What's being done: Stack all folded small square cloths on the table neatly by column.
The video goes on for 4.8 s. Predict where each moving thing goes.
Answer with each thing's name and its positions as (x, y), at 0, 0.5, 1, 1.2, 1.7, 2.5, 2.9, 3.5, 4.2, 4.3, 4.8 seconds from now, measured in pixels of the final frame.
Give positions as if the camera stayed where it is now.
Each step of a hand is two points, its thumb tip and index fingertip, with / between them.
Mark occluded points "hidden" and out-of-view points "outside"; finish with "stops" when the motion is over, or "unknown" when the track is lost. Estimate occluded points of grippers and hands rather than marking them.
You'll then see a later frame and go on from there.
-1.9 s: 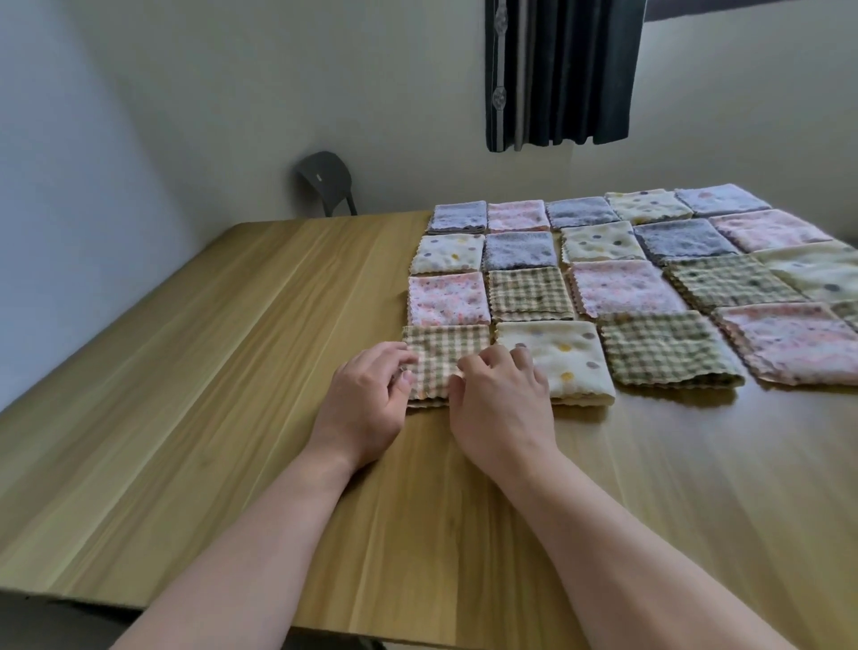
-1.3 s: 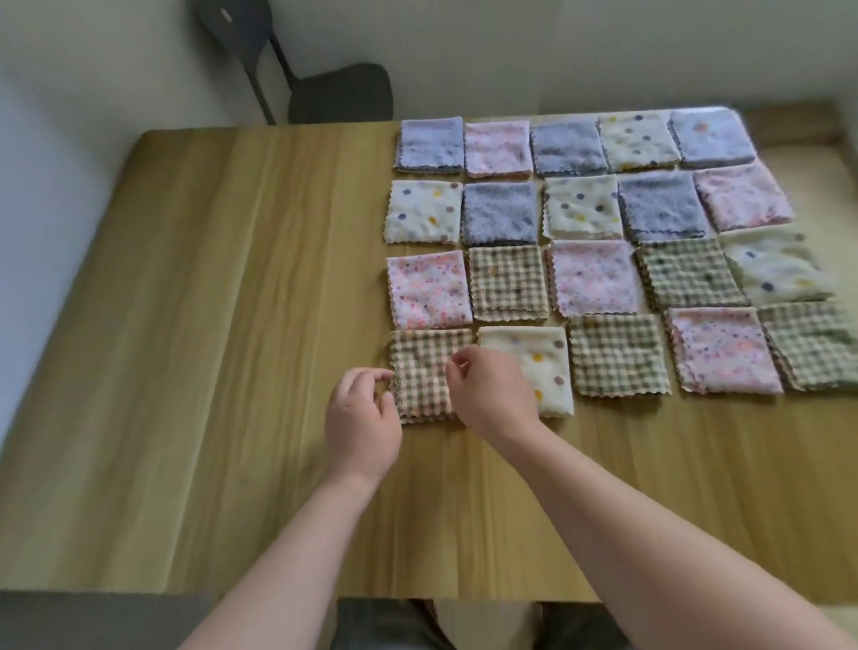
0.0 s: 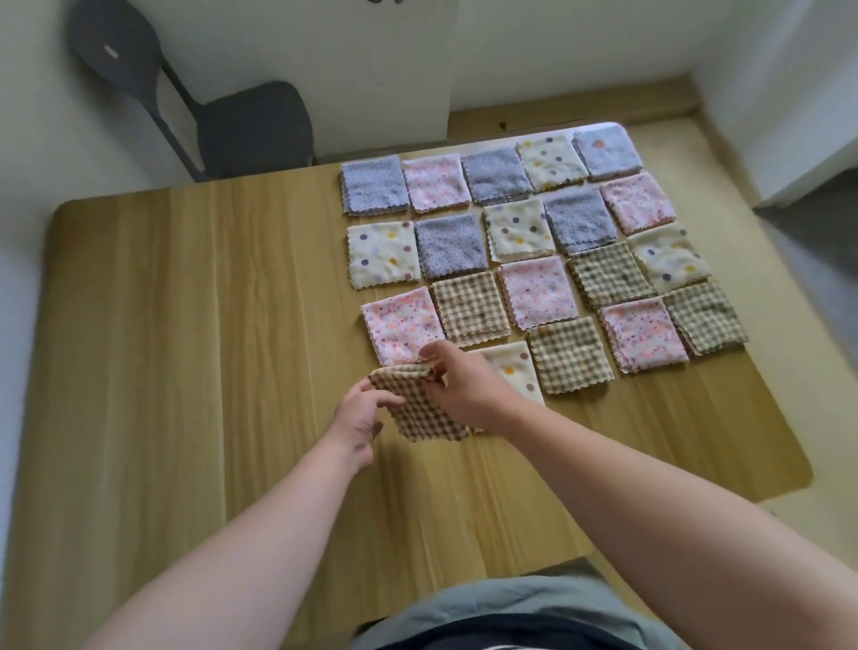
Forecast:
brown checkered cloth: (418, 401) (451, 378) (480, 311) (477, 306) (473, 306) (536, 327) (583, 375) (571, 355) (659, 318) (661, 312) (620, 272)
left hand: (402, 407)/(396, 382) (439, 371)/(443, 361) (461, 308)/(456, 299) (460, 295)/(449, 288) (457, 310)/(461, 300) (535, 322)/(550, 332) (574, 375)/(563, 371) (563, 340)/(548, 348) (648, 316)/(644, 315) (651, 306)/(643, 305) (617, 261)/(591, 270)
right hand: (429, 380)/(423, 353) (473, 348)/(476, 339) (505, 314)/(508, 314) (504, 301)/(504, 303) (500, 301)/(504, 299) (554, 330)/(544, 323) (603, 371)/(611, 377) (591, 343)/(600, 343) (688, 306)/(674, 295) (689, 300)/(679, 292) (646, 258)/(645, 258)

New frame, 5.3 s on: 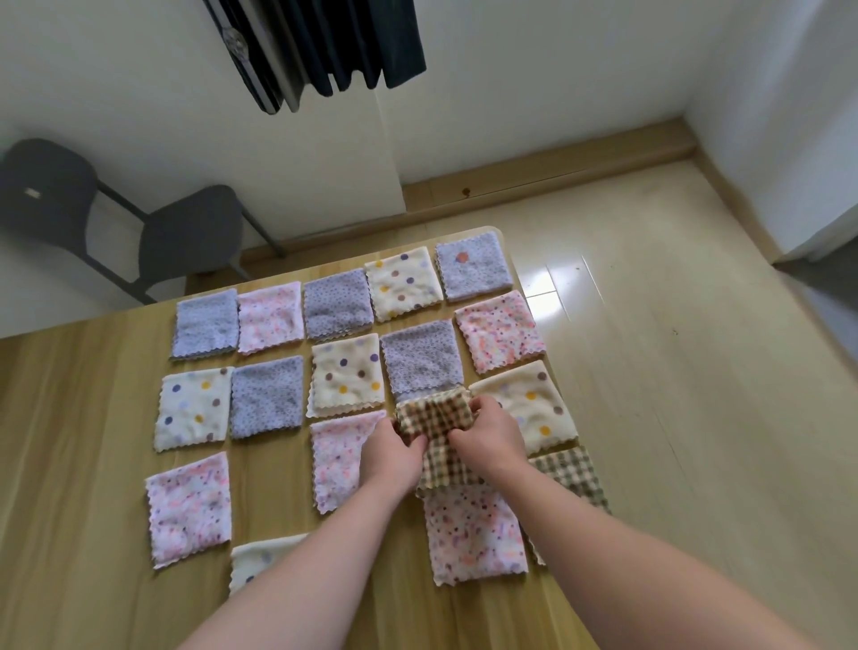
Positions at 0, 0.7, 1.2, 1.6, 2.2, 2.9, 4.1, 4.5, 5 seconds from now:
brown checkered cloth: (440, 437) (516, 501) (577, 522) (565, 505) (575, 510) (390, 568) outside outside outside
left hand: (423, 431)/(404, 429) (492, 510)/(503, 501) (570, 531)/(528, 483) (549, 500)/(519, 446) (561, 500)/(569, 457) (375, 545)/(379, 520) outside outside outside
right hand: (454, 431)/(463, 411) (528, 510)/(545, 453) (601, 525)/(597, 490) (585, 502)/(586, 469) (583, 495)/(594, 493) (380, 576)/(387, 522) outside outside outside

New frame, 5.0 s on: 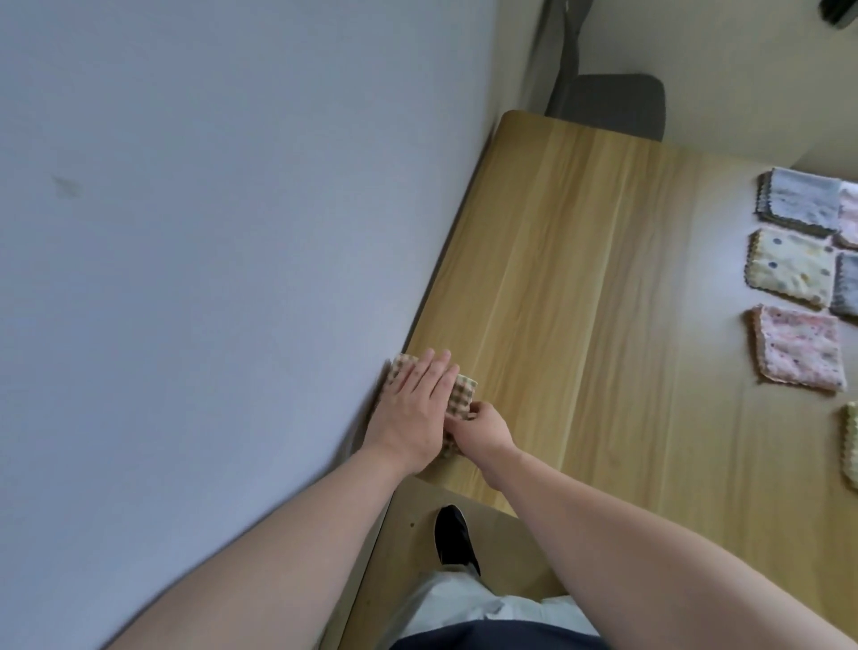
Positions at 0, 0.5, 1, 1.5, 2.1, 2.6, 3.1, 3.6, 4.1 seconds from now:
brown checkered cloth: (445, 399) (436, 412) (438, 414) (416, 388) (416, 388) (416, 388) (416, 388) hidden hidden
pink floral cloth: (798, 348) (798, 348) (798, 348) (798, 348) (798, 348) (798, 346) (760, 352) (822, 317) outside
left hand: (436, 399)/(449, 365) (430, 405)/(424, 369) (440, 406)/(430, 362) (634, 395)/(629, 365) (857, 427)/(834, 394) (856, 363)/(833, 340) (797, 354)/(796, 339) outside/(850, 304) outside
right hand: (439, 407)/(458, 408) (443, 424)/(446, 382) (456, 417)/(454, 378) (710, 413)/(697, 388) outside outside (835, 339)/(833, 356) outside outside

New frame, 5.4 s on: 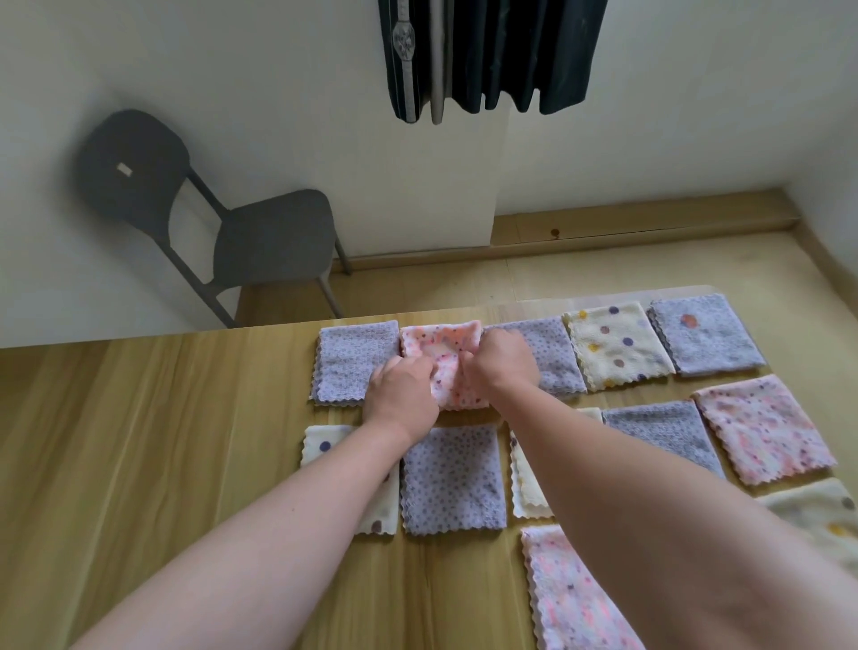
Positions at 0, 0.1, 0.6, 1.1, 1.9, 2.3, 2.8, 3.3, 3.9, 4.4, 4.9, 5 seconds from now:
pink floral cloth: (446, 365) (443, 362) (445, 350) (515, 481) (574, 577) (564, 577) (641, 635) outside outside outside (809, 519) (801, 501)
left hand: (413, 385)/(434, 372) (416, 386)/(431, 368) (415, 346)/(429, 364) (479, 490)/(477, 489) (576, 606)/(562, 606) (564, 588)/(524, 578) outside outside outside outside outside/(854, 531) outside/(849, 507)
right hand: (464, 347)/(478, 353) (461, 346)/(473, 352) (469, 327)/(492, 303) (567, 496)/(559, 504) (629, 581)/(632, 571) (610, 582)/(626, 582) outside outside outside outside outside outside

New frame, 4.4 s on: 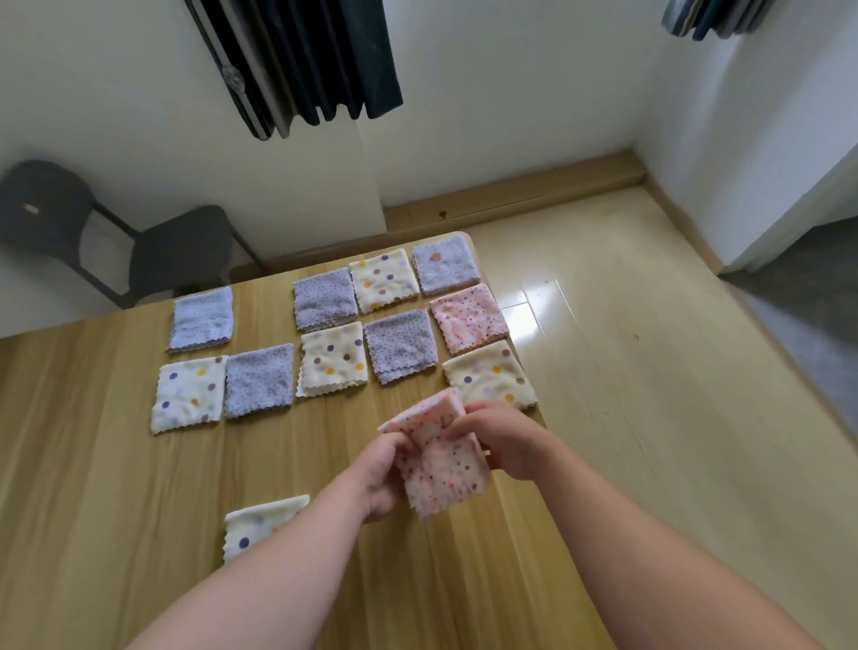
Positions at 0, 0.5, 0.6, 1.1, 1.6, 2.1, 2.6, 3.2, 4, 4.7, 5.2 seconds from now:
pink floral cloth: (437, 452) (465, 357) (466, 349) (466, 314) (466, 316) (458, 312) (330, 406) outside outside outside outside
left hand: (416, 454)/(434, 445) (454, 349)/(457, 351) (459, 337)/(462, 341) (460, 298)/(446, 305) (460, 303)/(441, 313) (443, 307)/(409, 287) (304, 369)/(309, 354) outside outside outside outside
right hand: (446, 437)/(437, 426) (483, 344)/(464, 321) (484, 333)/(466, 312) (477, 295)/(478, 290) (483, 302)/(487, 310) (468, 294)/(464, 280) (303, 379)/(297, 358) outside outside outside outside

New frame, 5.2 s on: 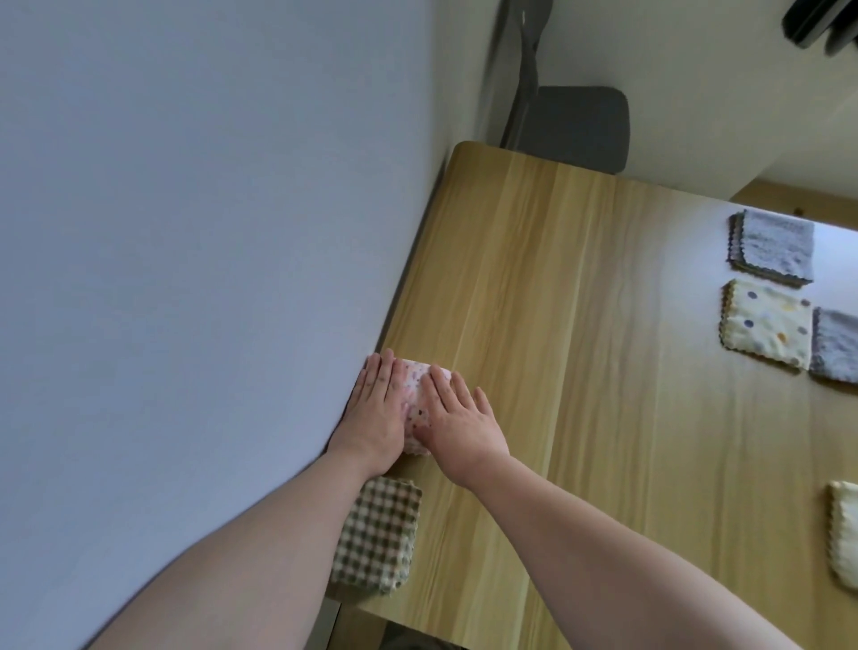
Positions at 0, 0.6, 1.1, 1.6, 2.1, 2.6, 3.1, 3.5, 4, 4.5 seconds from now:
pink floral cloth: (413, 405) (378, 395) stops
cream polka-dot cloth: (767, 323) (767, 323) (767, 323) (767, 323) (760, 323) (756, 322) (718, 425) (717, 426) (767, 451) (854, 536)
left hand: (402, 395)/(392, 354) (456, 392)/(466, 344) (699, 429)/(706, 402) (789, 424)/(781, 389) (786, 381)/(802, 347) (779, 381)/(788, 339) (743, 425)/(735, 414) (720, 436)/(717, 417) (757, 434)/(758, 431) (855, 533)/outside
right hand: (427, 427)/(430, 372) (532, 399)/(526, 367) (778, 462)/(761, 435) outside outside outside outside/(835, 449) (787, 437)/(776, 447) outside outside

